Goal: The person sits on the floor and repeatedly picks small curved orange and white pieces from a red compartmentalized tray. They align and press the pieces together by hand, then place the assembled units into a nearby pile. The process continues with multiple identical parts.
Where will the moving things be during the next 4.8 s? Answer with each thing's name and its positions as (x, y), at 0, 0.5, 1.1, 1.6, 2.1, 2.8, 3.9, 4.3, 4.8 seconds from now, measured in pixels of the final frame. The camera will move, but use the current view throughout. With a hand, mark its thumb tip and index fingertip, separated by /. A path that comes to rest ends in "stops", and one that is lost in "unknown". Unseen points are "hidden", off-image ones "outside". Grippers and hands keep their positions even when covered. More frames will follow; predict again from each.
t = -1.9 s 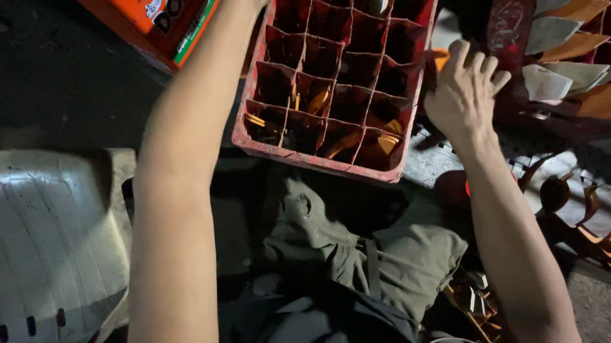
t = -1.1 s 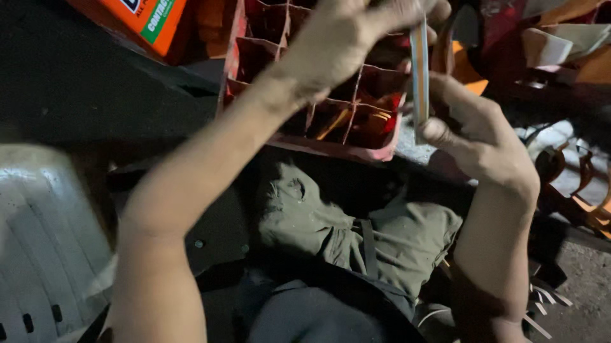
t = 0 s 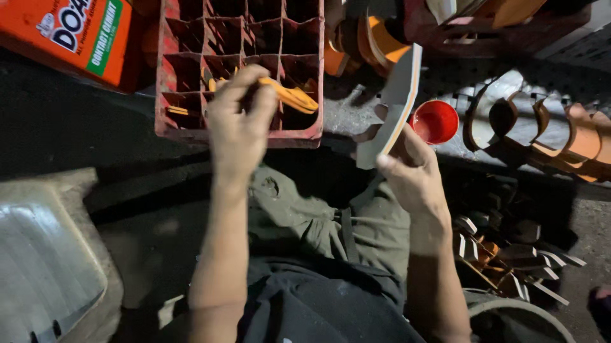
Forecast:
gray and white layered curved piece: (397, 107) (397, 115) (414, 112) (412, 106) (407, 102) (404, 101) (385, 88) (385, 97) (390, 73)
small curved orange piece: (289, 95) (342, 135) (384, 131) (402, 131) (397, 125) (396, 126) (381, 126) (366, 131) (375, 107)
small curved orange piece: (291, 101) (338, 138) (379, 133) (396, 135) (391, 129) (391, 130) (407, 134) (406, 128) (404, 121)
left hand: (271, 94)/(272, 83) (324, 126)/(329, 96) (394, 135)/(390, 94) (413, 128)/(409, 97) (413, 117)/(401, 85) (413, 116)/(397, 86) (379, 116)/(375, 91) (362, 116)/(363, 85) (373, 119)/(373, 86)
right hand: (380, 155)/(378, 113) (369, 172)/(379, 127) (419, 161)/(413, 125) (428, 148)/(413, 120) (421, 139)/(405, 112) (421, 140)/(406, 116) (371, 166)/(417, 103) (372, 189)/(403, 135) (390, 165)/(413, 120)

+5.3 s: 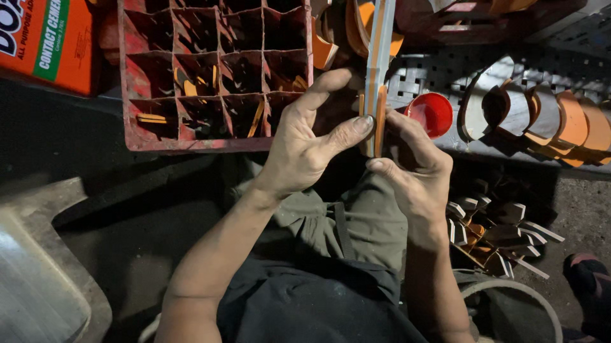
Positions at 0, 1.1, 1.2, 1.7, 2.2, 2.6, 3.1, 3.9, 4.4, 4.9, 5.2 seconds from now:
gray and white layered curved piece: (377, 67) (375, 49) (374, 50) (372, 54) (387, 78) (389, 52) (335, 19) outside outside stops
small curved orange piece: (363, 110) (353, 92) (352, 93) (351, 99) (359, 116) (367, 107) (334, 86) hidden hidden hidden hidden
small curved orange piece: (380, 121) (367, 114) (365, 115) (361, 116) (372, 132) (375, 116) (349, 89) (334, 57) (324, 35) stops
gray and white layered curved piece: hidden hidden hidden hidden hidden outside outside outside outside outside (388, 25)
left hand: (361, 126)/(359, 83) (355, 83)/(363, 70) (355, 84)/(361, 71) (347, 96)/(357, 79) (359, 119)/(367, 91) (351, 89)/(367, 95) (336, 75)/(324, 69) (211, 19)/(214, 10) unknown
right hand: (366, 167)/(387, 114) (356, 152)/(380, 116) (354, 153)/(375, 117) (356, 158)/(367, 128) (359, 156)/(374, 139) (363, 149)/(372, 135) (346, 141)/(372, 91) (327, 53)/(314, 0) (315, 55)/(312, 14) (312, 81)/(322, 3) (355, 108)/(363, 56)

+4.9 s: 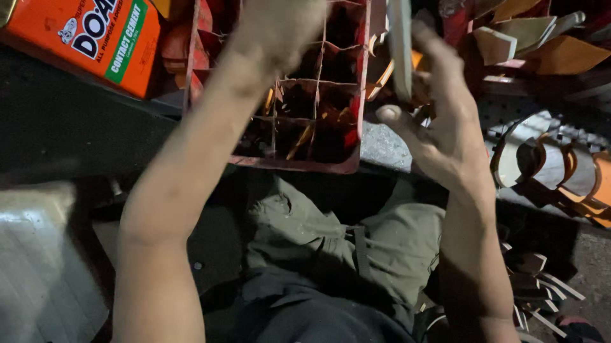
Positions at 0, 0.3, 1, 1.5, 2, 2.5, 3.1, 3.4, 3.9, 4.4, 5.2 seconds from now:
gray and white layered curved piece: (401, 48) (448, 74) (458, 101) (415, 110) (414, 118) (409, 126) (404, 127) (401, 124) (402, 120) (399, 121) (402, 115)
small curved orange piece: hidden hidden (369, 105) (388, 139) (398, 141) (405, 146) (401, 146) (399, 152) stops
small curved orange piece: hidden hidden (364, 110) (383, 140) (392, 140) (399, 150) (394, 151) (391, 157) stops
left hand: (332, 20)/(346, 24) (314, 86)/(330, 88) (351, 84)/(366, 61) (387, 133)/(391, 99) (404, 128)/(407, 105) (413, 129)/(406, 117) (410, 131)/(403, 119) (411, 140)/(398, 119) (406, 141)/(398, 124) (406, 136)/(393, 125) (409, 141)/(399, 128)
right hand: (380, 117)/(405, 53) (410, 143)/(425, 99) (416, 164)/(428, 121) (384, 185)/(406, 132) (433, 169)/(407, 132) (436, 154)/(401, 127) (425, 155)/(394, 130) (412, 166)/(396, 131) (400, 174)/(397, 133) (405, 169)/(397, 133) (400, 180)/(400, 148)

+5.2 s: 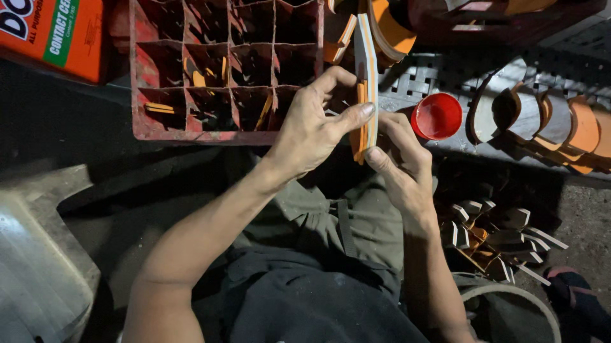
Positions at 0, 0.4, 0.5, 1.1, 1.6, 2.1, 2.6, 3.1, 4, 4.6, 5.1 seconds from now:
gray and white layered curved piece: (368, 81) (368, 76) (364, 75) (355, 81) (345, 70) (351, 53) (373, 50) (371, 48) (373, 51) (386, 56) (350, 64)
small curved orange piece: (362, 122) (361, 119) (362, 114) (339, 120) (338, 124) (339, 110) (343, 108) (344, 102) (343, 107) (352, 99) (347, 123)
small curved orange piece: (358, 128) (357, 125) (359, 125) (345, 149) (403, 129) (360, 115) (358, 106) (360, 110) (361, 109) (369, 112) (358, 125)
left hand: (374, 109)/(364, 96) (369, 108)/(360, 82) (362, 104)/(357, 76) (329, 88)/(343, 72) (326, 91)/(339, 60) (337, 115)/(347, 84) (335, 92)/(341, 64) (348, 96)/(349, 76) (345, 100)/(348, 77) (354, 105)/(352, 75) (359, 99)/(354, 74)
right hand: (368, 152)/(369, 118) (360, 163)/(373, 109) (357, 163)/(381, 103) (340, 176)/(377, 124) (393, 170)/(411, 126) (356, 155)/(373, 108) (354, 157)/(381, 109) (345, 145)/(367, 122) (340, 154)/(370, 123) (346, 146)/(370, 127) (350, 152)/(368, 136)

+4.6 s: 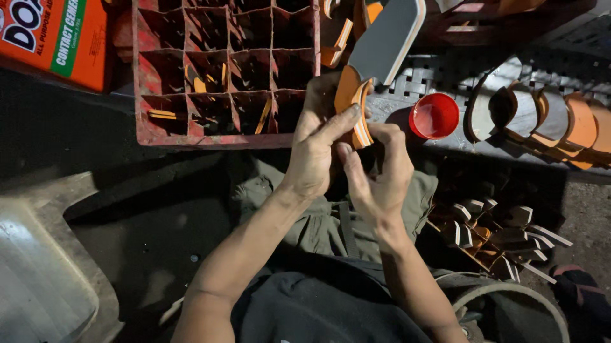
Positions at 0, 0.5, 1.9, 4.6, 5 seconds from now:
gray and white layered curved piece: (380, 57) (345, 66) (358, 63) hidden hidden
small curved orange piece: (347, 100) (343, 124) (343, 129) hidden hidden
small curved orange piece: (365, 112) (355, 125) (357, 124) hidden hidden
gray and white layered curved piece: hidden hidden hidden outside (387, 66)
left hand: (350, 106)/(347, 76) (354, 100)/(350, 76) (339, 111)/(352, 76) (318, 15)/outside (223, 87)/(218, 78)
right hand: (343, 147)/(367, 127) (348, 153)/(365, 136) (349, 151)/(364, 141) (328, 85)/(342, 32) (363, 135)/(372, 100)

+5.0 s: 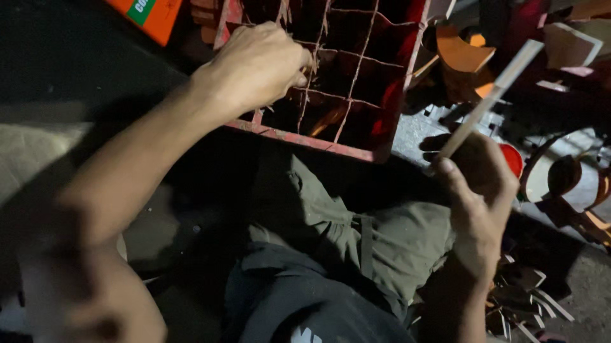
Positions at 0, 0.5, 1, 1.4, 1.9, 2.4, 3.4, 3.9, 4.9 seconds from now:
gray and white layered curved piece: (489, 101) (463, 119) (461, 126) (456, 127) (433, 127) (454, 131) (440, 136) (439, 128) (434, 85)
small curved orange piece: (327, 120) (327, 120) (331, 113) (334, 107) (394, 129) (405, 143) (431, 150) (430, 153) (414, 120)
small curved orange piece: hidden hidden hidden hidden (390, 132) (402, 146) (424, 156) (423, 158) (454, 164)
left hand: (296, 75)/(293, 64) (294, 65)/(310, 30) (335, 109)/(352, 93) (323, 95)/(339, 79) (380, 119)/(388, 90) (409, 138)/(415, 103) (443, 134)/(438, 127) (445, 142)/(426, 123) (417, 127)/(419, 84)
right hand: (441, 161)/(456, 129) (426, 168)/(437, 141) (430, 176)/(431, 149) (450, 182)/(433, 140) (416, 184)/(411, 145) (450, 187)/(441, 143) (453, 167)/(425, 143) (441, 174)/(423, 143) (436, 196)/(456, 162)

